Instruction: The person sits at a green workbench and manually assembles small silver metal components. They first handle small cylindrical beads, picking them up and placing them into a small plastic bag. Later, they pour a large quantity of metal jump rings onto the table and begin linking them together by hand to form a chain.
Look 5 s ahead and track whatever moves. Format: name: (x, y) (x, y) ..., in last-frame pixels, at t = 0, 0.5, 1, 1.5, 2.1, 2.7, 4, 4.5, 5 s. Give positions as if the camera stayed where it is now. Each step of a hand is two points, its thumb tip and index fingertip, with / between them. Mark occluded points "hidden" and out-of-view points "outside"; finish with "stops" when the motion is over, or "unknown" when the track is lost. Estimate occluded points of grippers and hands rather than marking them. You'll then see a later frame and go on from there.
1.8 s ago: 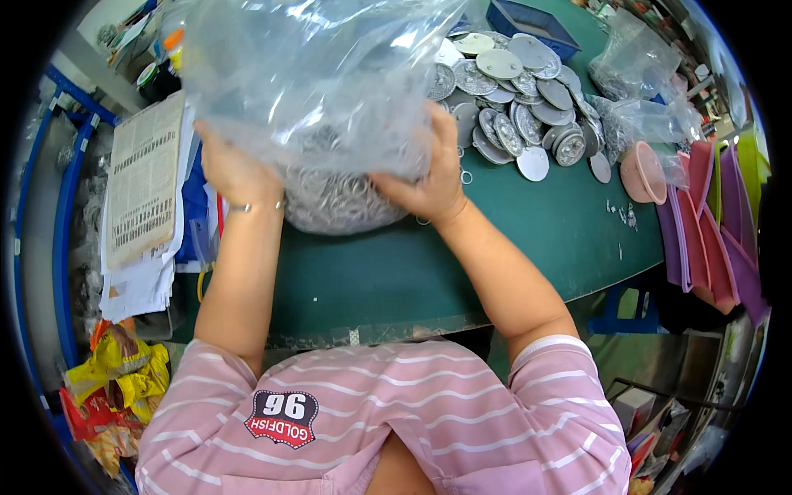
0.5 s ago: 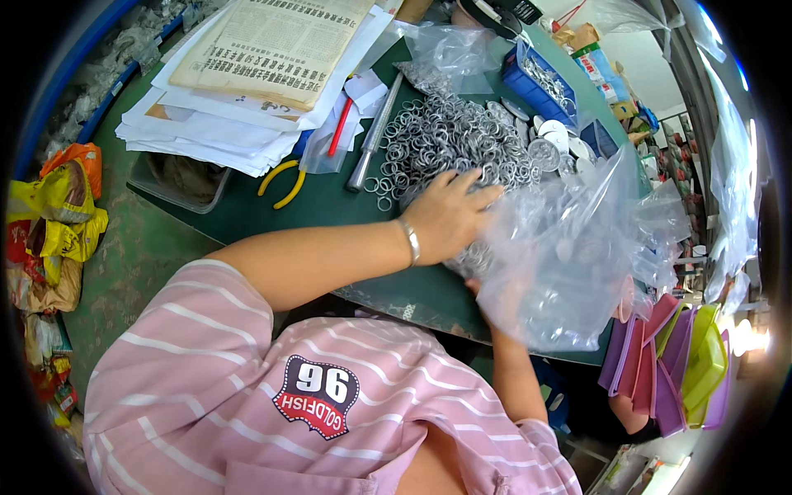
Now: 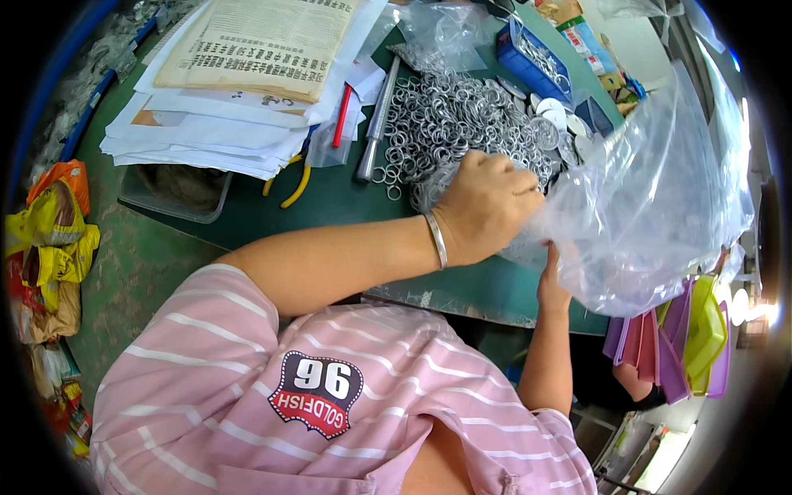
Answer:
large clear plastic bag: (619, 210) (600, 214) (564, 142) (576, 144) (574, 69) (551, 85) (547, 102) stops
small clear plastic bag: (445, 27) (445, 27) (445, 27) (445, 27) hidden hidden (469, 11) outside (502, 120)
heap of silver metal rings: (452, 192) (478, 186) stops
left hand: (516, 214)/(524, 206) (436, 261)/(459, 152) (504, 69)/(497, 47) (525, 72)/(522, 68) (521, 22)/(499, 35) (498, 55)/(497, 54) (474, 37)/(500, 37) outside (470, 116)/(496, 85)
right hand: (540, 242)/(538, 241) (593, 242)/(584, 235) (586, 173)/(623, 146) (612, 185)/(601, 179) (539, 96)/(540, 73) (526, 128)/(529, 111) (602, 100)/(595, 92) (596, 129)/(594, 120) (537, 130)/(537, 121)

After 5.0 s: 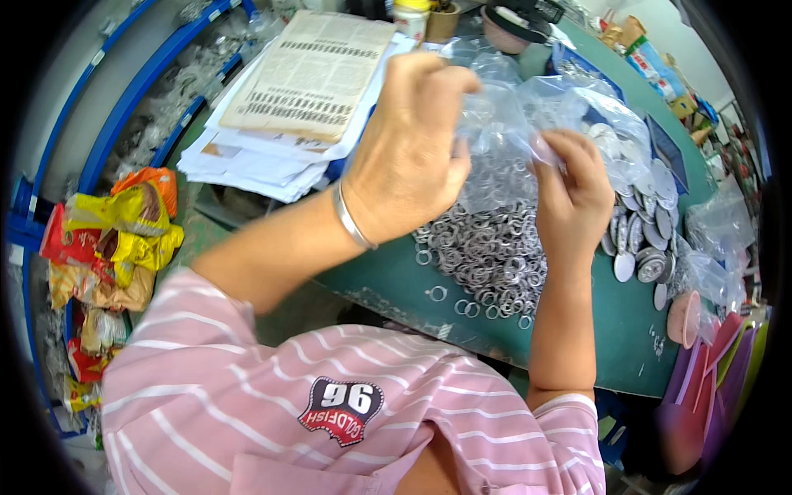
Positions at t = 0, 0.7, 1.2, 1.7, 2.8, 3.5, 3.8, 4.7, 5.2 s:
small clear plastic bag: (495, 142) (401, 210) (379, 194) (395, 193) stops
small bunch of silver rings: hidden hidden hidden hidden (486, 330) (469, 311) (480, 319) (486, 334) (490, 315)
left hand: (458, 142)/(467, 106) (378, 224)/(386, 204) (361, 251)/(339, 189) (378, 254)/(391, 228) (441, 314)/(447, 305) (448, 310)/(456, 294) (454, 319)/(461, 296) (461, 338)/(475, 328) (467, 309)/(477, 302)
right hand: (541, 148)/(540, 139) (451, 229)/(452, 195) (416, 211)/(412, 205) (513, 273)/(511, 262) (482, 330)/(491, 324) (467, 314)/(473, 306) (482, 322)/(487, 312) (492, 336)/(494, 326) (490, 320)/(496, 303)

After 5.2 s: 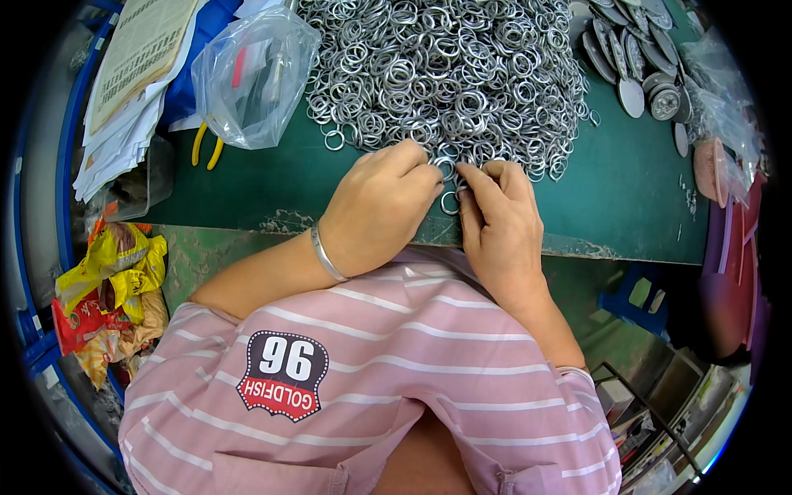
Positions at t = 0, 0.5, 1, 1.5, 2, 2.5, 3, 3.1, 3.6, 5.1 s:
small bunch of silver rings: (463, 189) (465, 205) (475, 211) (461, 220) (490, 221) (485, 228) stops
small bunch of silver rings: hidden hidden hidden hidden hidden (518, 186) (520, 207) (514, 223) stops
left hand: (427, 189)/(436, 176) (420, 193)/(422, 175) (433, 199)/(432, 191) (430, 199)/(434, 159) (425, 218)/(431, 205) (429, 200)/(438, 184) (429, 195)/(436, 184) (429, 197)/(435, 184) (431, 200)/(437, 187) (458, 214)/(466, 203)
right hand: (468, 196)/(467, 169) (472, 206)/(472, 184) (476, 213)/(510, 176) (460, 222)/(484, 186) (500, 222)/(497, 206) (528, 200)/(533, 192) (518, 213)/(528, 199) (519, 222)/(522, 204) (518, 182)/(528, 177) (530, 208)/(528, 195)

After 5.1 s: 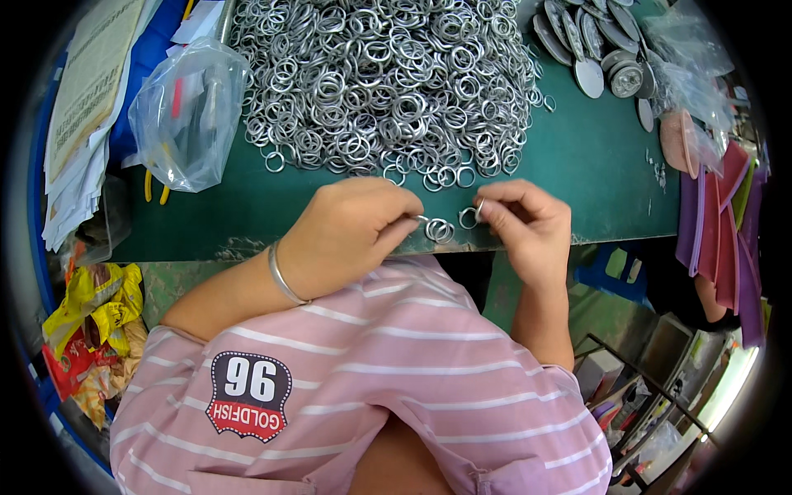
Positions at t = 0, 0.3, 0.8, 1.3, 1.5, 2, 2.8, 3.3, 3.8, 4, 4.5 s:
left hand: (409, 222)/(415, 210) (410, 221)/(422, 199) (433, 194)/(440, 184) (434, 192)/(439, 181) (436, 194)/(442, 184) (433, 176)/(434, 169) (428, 228)/(432, 220) (453, 185)/(453, 179) (442, 177)/(445, 157) (442, 181)/(444, 169) (443, 184)/(448, 178)
right hand: (485, 205)/(482, 191) (478, 191)/(479, 178) (479, 199)/(480, 184) (488, 198)/(495, 192) (483, 170)/(498, 170) (514, 187)/(517, 161) (503, 193)/(505, 179) (523, 192)/(524, 177) (491, 186)/(486, 170) (490, 181)/(483, 166) (522, 194)/(525, 172)

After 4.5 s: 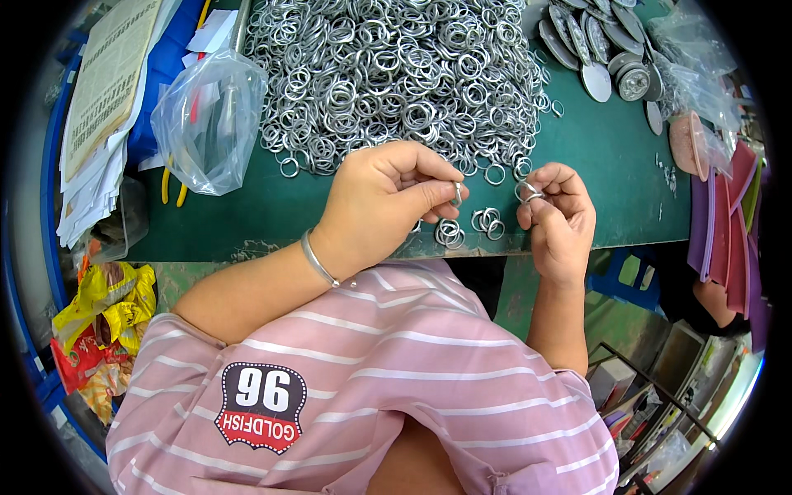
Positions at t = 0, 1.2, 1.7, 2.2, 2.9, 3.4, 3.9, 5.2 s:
small bunch of silver rings: (449, 234) (449, 234) (449, 234) (449, 234) (449, 234) (449, 234) (443, 235) (401, 299)
small bunch of silver rings: (488, 223) (488, 223) (488, 223) (488, 223) (488, 220) (480, 215) (438, 285) (402, 299)
left hand: (451, 189)/(456, 183) (468, 191)/(472, 175) (448, 161)/(457, 121) (466, 167)/(483, 177) (439, 142)/(466, 154) (471, 285)/(490, 295) (445, 243)/(468, 245) (430, 278)/(439, 294)
right hand: (530, 199)/(532, 177) (498, 187)/(499, 169) (494, 175)/(523, 150) (531, 196)/(532, 186) (500, 233)/(499, 213) (498, 220)/(478, 202) (453, 256)/(458, 227) (413, 198)/(419, 194)

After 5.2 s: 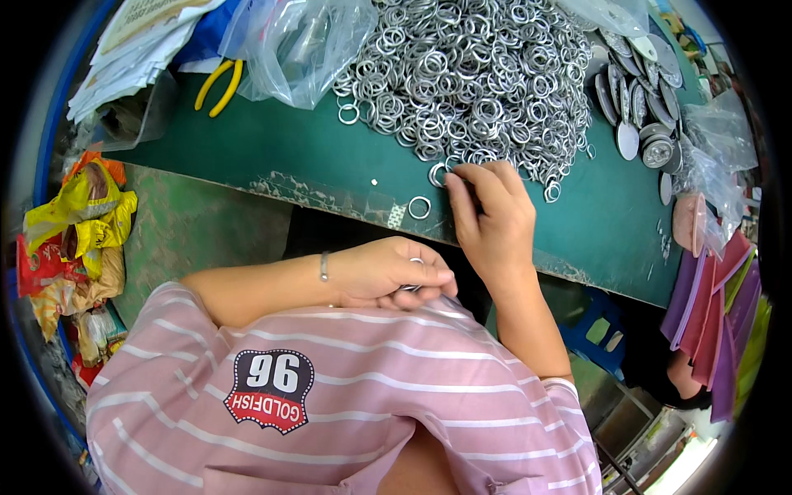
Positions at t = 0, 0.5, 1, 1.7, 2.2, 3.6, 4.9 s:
small bunch of silver rings: (413, 280) (547, 4) hidden hidden hidden hidden hidden
small bunch of silver rings: (413, 280) outside hidden hidden hidden hidden hidden
silver metal rings: hidden (503, 180) (544, 212) (507, 136) (531, 123) (516, 41) (518, 21)
left hand: (445, 267)/(448, 286) outside outside (494, 123)/(494, 109) (448, 79)/(462, 50) (470, 23)/(483, 45) (499, 14)/(510, 20)
right hand: (453, 185)/(461, 182) (505, 178)/(506, 177) (546, 205)/(544, 191) (514, 135)/(512, 118) (531, 117)/(519, 103) (528, 43)/(529, 16) (531, 32)/(524, 7)

